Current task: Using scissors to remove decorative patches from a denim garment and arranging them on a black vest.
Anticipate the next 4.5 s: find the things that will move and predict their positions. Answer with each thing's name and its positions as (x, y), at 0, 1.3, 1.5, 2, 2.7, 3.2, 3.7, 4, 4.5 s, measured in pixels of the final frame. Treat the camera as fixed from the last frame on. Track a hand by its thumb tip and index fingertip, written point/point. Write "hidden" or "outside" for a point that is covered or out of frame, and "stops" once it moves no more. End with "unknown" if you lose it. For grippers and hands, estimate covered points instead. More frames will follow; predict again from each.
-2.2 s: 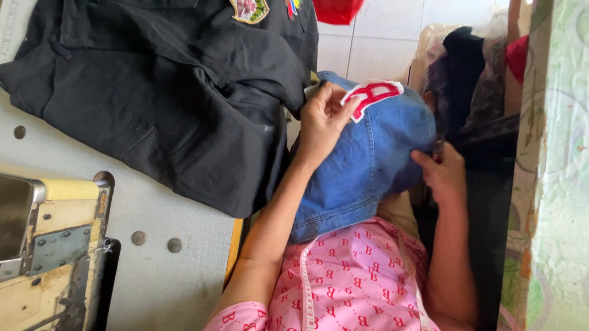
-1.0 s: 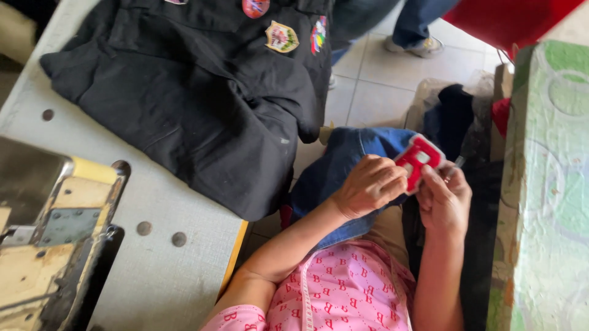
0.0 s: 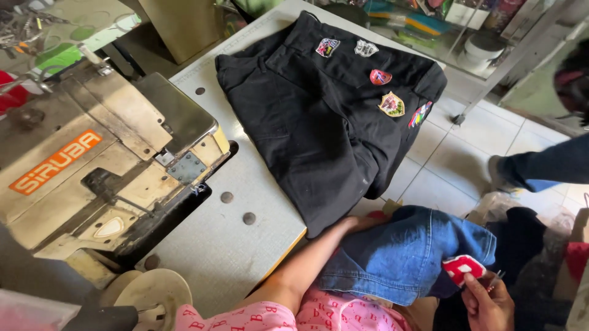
blue denim garment: (405, 253) (387, 251) (404, 243) outside outside stops
red letter R patch: (464, 270) (465, 252) (489, 236) (548, 222) outside (547, 152) (533, 165) (518, 166) (511, 211)
small thread scissors: (494, 280) (499, 266) (528, 251) outside outside outside (570, 242) (570, 247) (570, 256)
left hand: (391, 214)/(384, 214) (388, 213)/(379, 210) (405, 190)/(395, 192) outside outside (565, 133)/(556, 135) (542, 144)/(536, 141) (526, 150)/(522, 142) (511, 204)/(513, 191)
right hand: (469, 277)/(476, 273) (467, 254)/(478, 259) (492, 234)/(504, 240) unknown

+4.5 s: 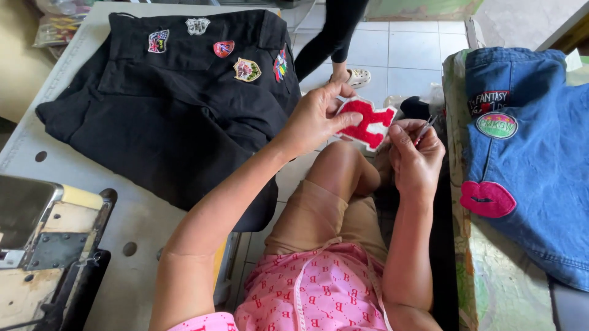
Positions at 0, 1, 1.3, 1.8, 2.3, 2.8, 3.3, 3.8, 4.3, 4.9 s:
red letter R patch: (365, 123) (362, 129) (364, 136) (362, 134) (367, 129) (372, 130) (360, 125) (363, 131) (368, 141) (360, 131)
small thread scissors: (422, 133) (428, 136) (418, 136) (439, 154) (412, 153) (419, 166) (419, 160) (423, 157) (415, 161) (417, 161)
left hand: (361, 117)/(359, 105) (365, 134)/(366, 118) (367, 139)/(369, 126) (354, 125)/(359, 120) (362, 125)/(362, 117) (359, 130)/(362, 123) (353, 121)/(355, 108) (362, 132)/(363, 117) (366, 139)/(370, 127) (359, 132)/(362, 120)
right hand: (394, 126)/(398, 128) (416, 130)/(419, 138) (394, 140)/(389, 139) (413, 142)/(414, 144) (380, 150)/(384, 146) (390, 144)/(401, 146) (397, 142)/(398, 145) (391, 147)/(396, 145) (395, 142)/(396, 143) (393, 145)/(401, 145)

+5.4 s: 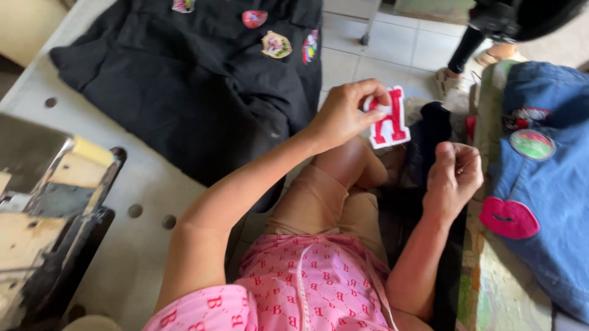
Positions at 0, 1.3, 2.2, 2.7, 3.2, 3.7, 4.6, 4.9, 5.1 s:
red letter R patch: (387, 118) (387, 138) (273, 17) (214, 47) (212, 39) (219, 53) (223, 52) (225, 55) (226, 57)
small thread scissors: hidden hidden (416, 154) (393, 151) (332, 125) (235, 143) (226, 76) hidden hidden
black garment with patches: (202, 78) (202, 78) (202, 78) (202, 78) (202, 78) (191, 92) (209, 103) (209, 102) (209, 95)
left hand: (383, 112)/(385, 105) (385, 128)/(386, 122) (256, 3)/(254, 4) (202, 36)/(196, 38) (192, 28)/(188, 29) (209, 55)/(194, 51) (168, 27)/(135, 10) (177, 17)/outside (206, 7)/(211, 9)
right hand: (438, 144)/(444, 151) (405, 143)/(415, 143) (394, 145)/(398, 147) (372, 151)/(372, 151) (312, 134)/(314, 126) (239, 146)/(243, 141) (241, 74)/(225, 56) (240, 54)/(236, 58) (233, 56)/(235, 48)

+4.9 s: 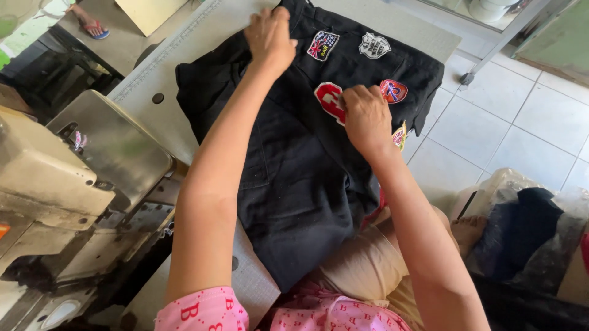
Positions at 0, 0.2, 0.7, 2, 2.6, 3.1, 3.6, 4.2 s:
red letter R patch: (336, 102) (334, 101) (329, 100) (351, 105) stops
white shield patch with lettering: (374, 46) (374, 46) (374, 46) (383, 36) (387, 33) (399, 36) (400, 42) (399, 43)
left hand: (295, 43)/(286, 20) (330, 42)/(335, 46) (350, 52)/(356, 44) (373, 38)/(372, 37) (384, 36)/(374, 28) (384, 42)/(377, 28) (379, 48)/(375, 34) (374, 50)/(370, 37)
right hand: (351, 104)/(346, 106) (341, 100)/(348, 93) (340, 99)/(346, 92) (401, 46)/(390, 43) (393, 46)/(401, 33) (392, 46)/(397, 34) (387, 43)/(393, 45) (395, 40)/(395, 53)

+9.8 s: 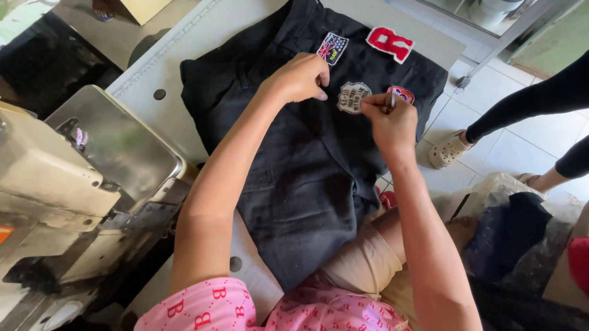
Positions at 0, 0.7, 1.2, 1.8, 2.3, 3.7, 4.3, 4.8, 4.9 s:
small thread scissors: (390, 101) (376, 104) (363, 103) (364, 102) (371, 101) (358, 106) stops
white shield patch with lettering: (354, 97) (345, 105) stops
left hand: (324, 100)/(324, 88) (334, 104)/(341, 97) (323, 105)/(327, 99) (328, 117)/(329, 110) (327, 110)/(328, 110) (296, 55)/(289, 23) (348, 75)/(313, 54) (327, 86)/(323, 77) (350, 101)/(325, 78)
right hand: (364, 105)/(363, 101) (357, 111)/(360, 108) (351, 115)/(361, 111) (353, 114)/(360, 111) (354, 111)/(360, 109) (352, 114)/(345, 100) (353, 115)/(345, 97) stops

